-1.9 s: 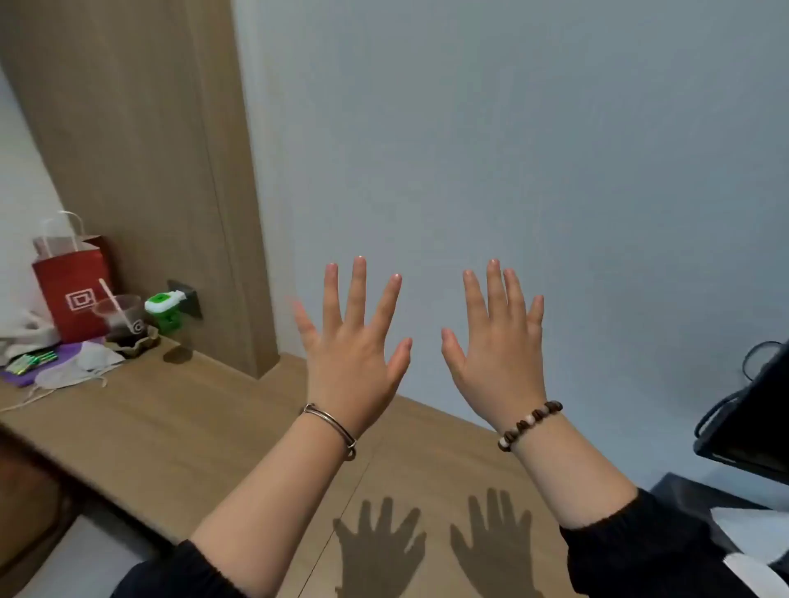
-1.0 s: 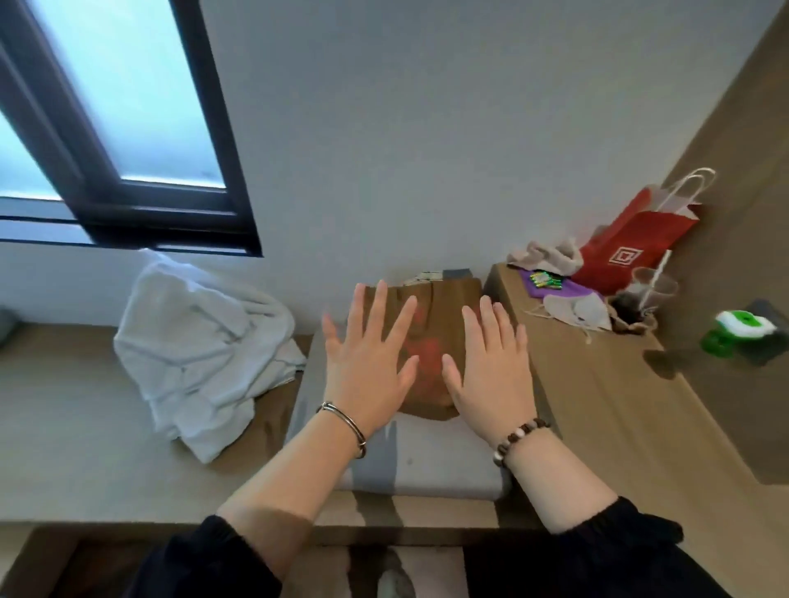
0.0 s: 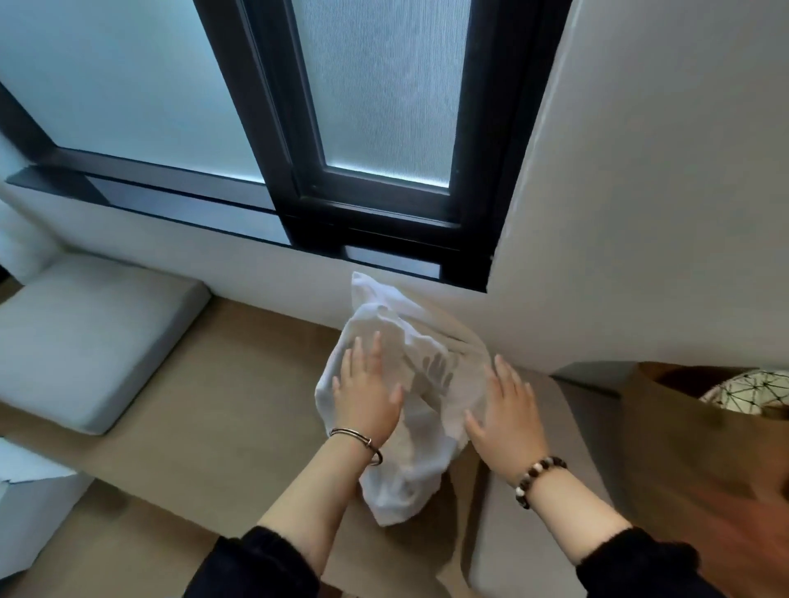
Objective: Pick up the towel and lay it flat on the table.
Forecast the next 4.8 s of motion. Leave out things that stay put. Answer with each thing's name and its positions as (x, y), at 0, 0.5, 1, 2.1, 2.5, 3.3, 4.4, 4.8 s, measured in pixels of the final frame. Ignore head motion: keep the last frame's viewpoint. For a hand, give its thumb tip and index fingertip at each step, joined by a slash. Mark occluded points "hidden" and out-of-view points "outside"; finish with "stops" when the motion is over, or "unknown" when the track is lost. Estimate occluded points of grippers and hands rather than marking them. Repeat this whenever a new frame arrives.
white towel: (413, 395) (391, 393) (382, 399) outside hidden hidden hidden hidden
left hand: (397, 379)/(372, 328) (369, 345)/(377, 316) (404, 320)/(420, 318) unknown
right hand: (463, 402)/(485, 352) (410, 361)/(434, 323) (389, 369)/(417, 316) unknown

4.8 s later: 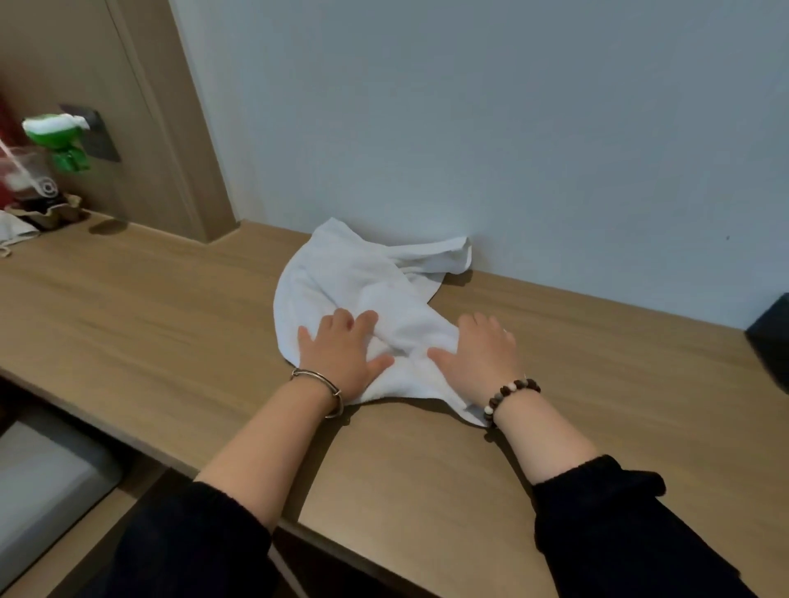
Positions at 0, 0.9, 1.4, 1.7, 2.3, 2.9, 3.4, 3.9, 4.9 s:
white towel: (385, 314) (359, 379) (384, 376) (397, 379) (419, 368) (449, 399) (439, 406) (450, 404) (452, 406)
left hand: (388, 350)/(374, 314) (363, 435)/(333, 371) (367, 436)/(357, 375) (367, 440)/(361, 379) (302, 358)/(255, 347) (414, 374)/(421, 323) (408, 422)/(408, 360) (336, 359)/(301, 318) (329, 334)/(314, 270)
right hand: (431, 340)/(454, 329) (430, 427)/(458, 443) (574, 342)/(574, 306) (453, 403)/(456, 367) (411, 402)/(431, 359) (469, 391)/(492, 346) (431, 361)/(432, 318) (447, 408)/(429, 363) (445, 413)/(448, 365)

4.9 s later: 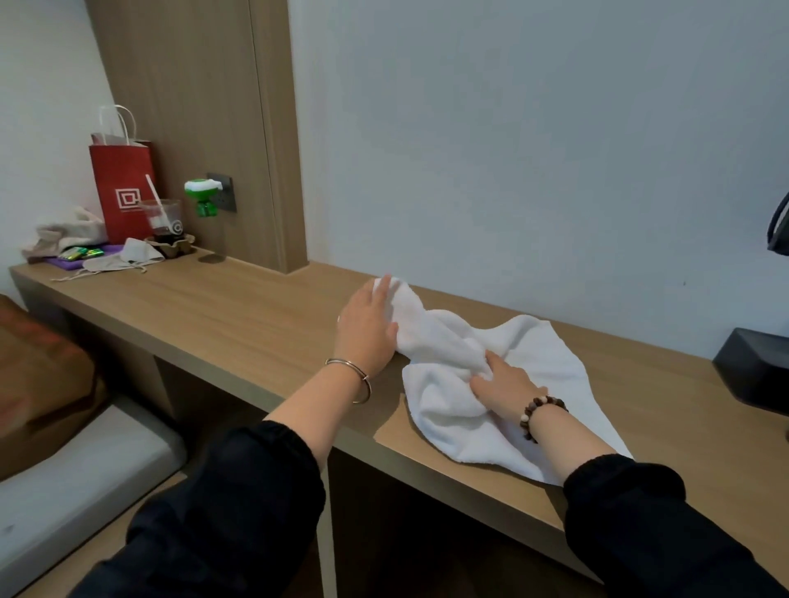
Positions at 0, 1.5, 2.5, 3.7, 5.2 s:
white towel: (475, 376) (452, 359) (401, 404) (414, 398) (442, 413)
left hand: (392, 320)/(387, 278) (387, 399)/(380, 375) (306, 373)/(316, 356) (397, 373)/(409, 355) (450, 390)/(441, 360)
right hand: (471, 376)/(472, 353) (449, 368)/(454, 374) (421, 373)/(445, 395) (534, 382)/(538, 397) (541, 365)/(562, 355)

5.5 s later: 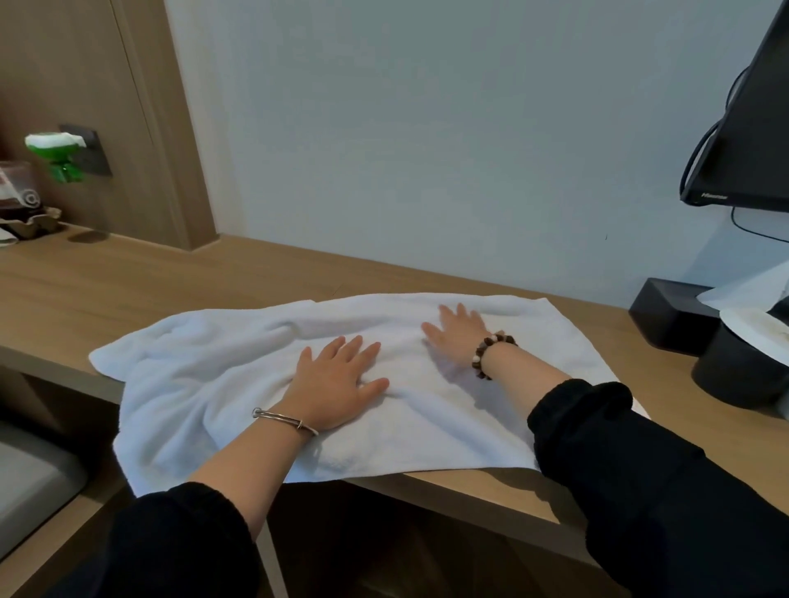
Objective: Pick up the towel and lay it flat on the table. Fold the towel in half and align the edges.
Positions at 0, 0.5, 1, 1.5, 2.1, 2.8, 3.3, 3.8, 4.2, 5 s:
white towel: (388, 392) (401, 395) (408, 390) (404, 391) (407, 388) (401, 386) (398, 386) (380, 381) (375, 394) (363, 387)
left hand: (384, 375)/(378, 338) (350, 374)/(344, 367) (264, 363)/(253, 372) (187, 347)/(160, 351) (260, 344)/(247, 307) (277, 358)/(263, 328) (256, 341)/(273, 327) (169, 396)/(159, 413) (97, 390)/(173, 402) (94, 463)/(108, 450)
right hand: (419, 338)/(429, 317) (455, 354)/(454, 330) (320, 350)/(335, 324) (322, 353)/(335, 327) (327, 350)/(350, 315) (344, 322)/(354, 303) (316, 339)/(332, 313) (261, 380)/(277, 346) (264, 379)/(280, 346) (270, 379)/(278, 349)

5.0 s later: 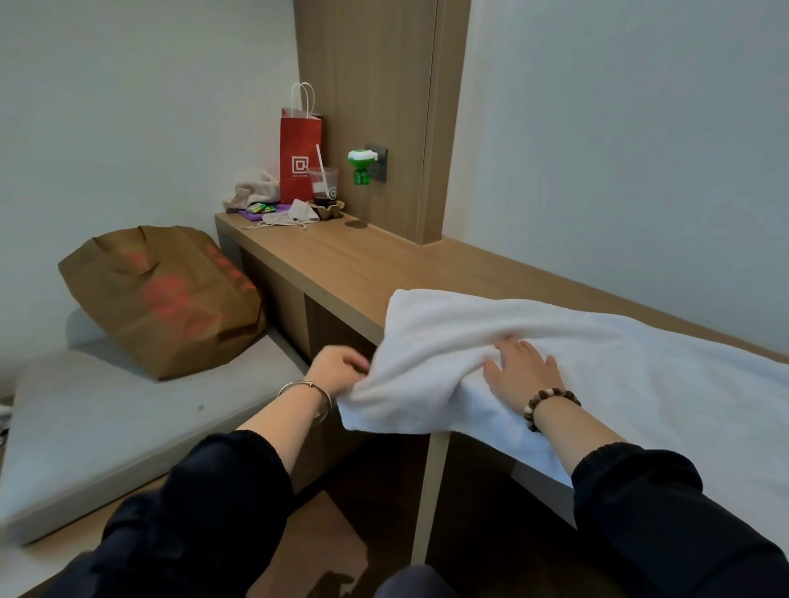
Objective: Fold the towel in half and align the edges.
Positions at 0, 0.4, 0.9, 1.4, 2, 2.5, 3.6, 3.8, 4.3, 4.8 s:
white towel: (573, 395) (582, 399) (583, 398) (595, 412) (595, 417) (599, 412) (588, 400) (588, 398) (575, 398) (576, 394)
left hand: (362, 374)/(371, 369) (395, 327)/(378, 332) (377, 297)/(364, 277) (507, 347)/(493, 319) (508, 345)/(497, 319) (507, 344)/(497, 319) (451, 301)/(455, 293) (444, 296)/(436, 292) (427, 294)/(420, 288) (374, 314)/(353, 319)
right hand: (489, 358)/(495, 337) (483, 360)/(493, 333) (481, 372)/(484, 346) (574, 345)/(583, 362) (640, 332)/(638, 342) (654, 341)/(661, 333) (534, 335)/(549, 322) (535, 336)/(549, 321) (535, 334)/(550, 319) (507, 341)/(524, 323)

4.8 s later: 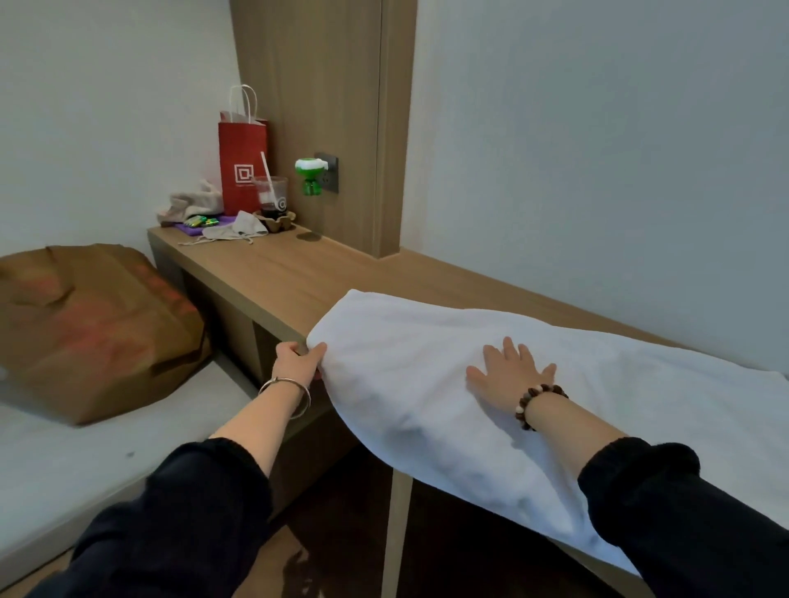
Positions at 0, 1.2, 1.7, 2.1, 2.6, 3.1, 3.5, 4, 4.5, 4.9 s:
white towel: (542, 419) (617, 449) (599, 463) (585, 454) (587, 449) (554, 401) (539, 371) (548, 372) (574, 384) (579, 390)
left hand: (325, 342)/(303, 347) (515, 423)/(507, 390) (473, 394)/(474, 359) (477, 401)/(484, 369) (476, 385)/(481, 358) (448, 341)/(454, 320) (453, 320)/(448, 302) (442, 349)/(442, 364) (549, 409)/(551, 418) (542, 424)/(551, 408)
right hand: (469, 367)/(486, 344) (600, 407)/(606, 414) (523, 326)/(525, 372) (588, 352)/(587, 358) (553, 399)/(582, 385) (517, 353)/(540, 337) (500, 333)/(522, 321) (557, 417)/(570, 391) (619, 402)/(605, 394) (624, 416)/(636, 450)

